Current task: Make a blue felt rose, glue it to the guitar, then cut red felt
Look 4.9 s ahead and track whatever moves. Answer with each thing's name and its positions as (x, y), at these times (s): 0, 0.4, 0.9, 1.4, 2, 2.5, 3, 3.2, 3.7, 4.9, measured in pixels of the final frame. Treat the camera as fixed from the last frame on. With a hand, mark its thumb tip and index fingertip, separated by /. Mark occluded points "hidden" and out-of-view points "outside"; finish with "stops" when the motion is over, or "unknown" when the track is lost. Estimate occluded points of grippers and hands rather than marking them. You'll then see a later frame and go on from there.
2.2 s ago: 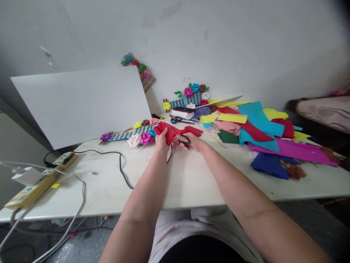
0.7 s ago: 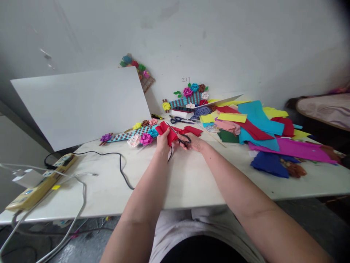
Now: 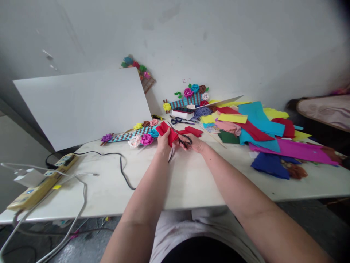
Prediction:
right hand: (178, 135)/(181, 144) (178, 135)/(181, 143) (177, 136)/(180, 143) (177, 135)/(180, 143) (176, 136)/(180, 142) (176, 136)/(179, 142) (175, 136)/(179, 142) (175, 137)/(178, 142) (174, 139)/(177, 141) (174, 142)/(180, 143)

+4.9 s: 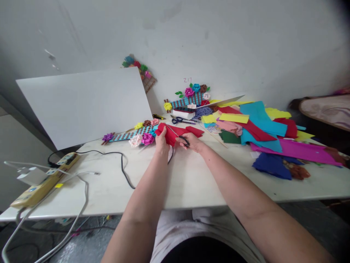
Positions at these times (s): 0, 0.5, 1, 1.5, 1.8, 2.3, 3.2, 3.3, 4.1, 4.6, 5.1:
black-handled scissors: (179, 137) (178, 137) (180, 136) (180, 136) (180, 135) (180, 135) (179, 136) (180, 136) (181, 136) (188, 135) (183, 136)
right hand: (174, 142)/(181, 143) (175, 140)/(180, 143) (177, 137)/(181, 144) (176, 137)/(182, 144) (175, 137)/(182, 143) (176, 138)/(182, 142) (175, 138)/(181, 142) (176, 136)/(180, 142) (178, 133)/(178, 143) (188, 133)/(186, 142) (182, 135)/(181, 142)

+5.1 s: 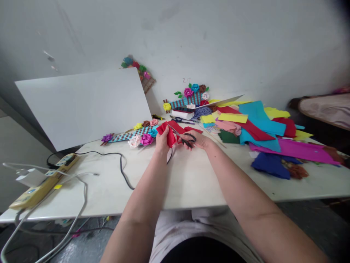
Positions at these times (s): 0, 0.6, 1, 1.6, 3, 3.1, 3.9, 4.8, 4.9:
black-handled scissors: (182, 137) (178, 135) (177, 135) stops

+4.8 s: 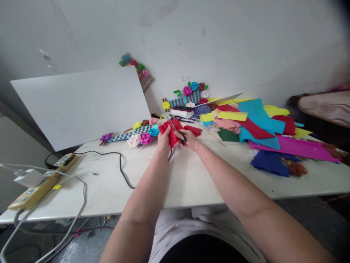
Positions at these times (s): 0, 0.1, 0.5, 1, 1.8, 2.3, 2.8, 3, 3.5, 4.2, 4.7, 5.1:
black-handled scissors: (176, 131) (176, 131) (176, 131) (177, 131) (177, 130) (177, 130) (177, 130) (178, 130) (190, 132) (202, 134) (206, 135) (206, 135)

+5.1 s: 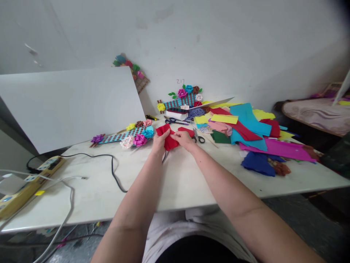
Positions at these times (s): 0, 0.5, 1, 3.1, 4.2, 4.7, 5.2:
red felt piece: (169, 138) (170, 134) (170, 132) (177, 135) (175, 137) (175, 136) (174, 134)
right hand: (170, 135)/(177, 140) (178, 130)/(179, 135) (179, 129)/(180, 135) (185, 124)/(187, 133) (183, 125)/(186, 134) (181, 124)/(185, 134) (176, 127)/(177, 130)

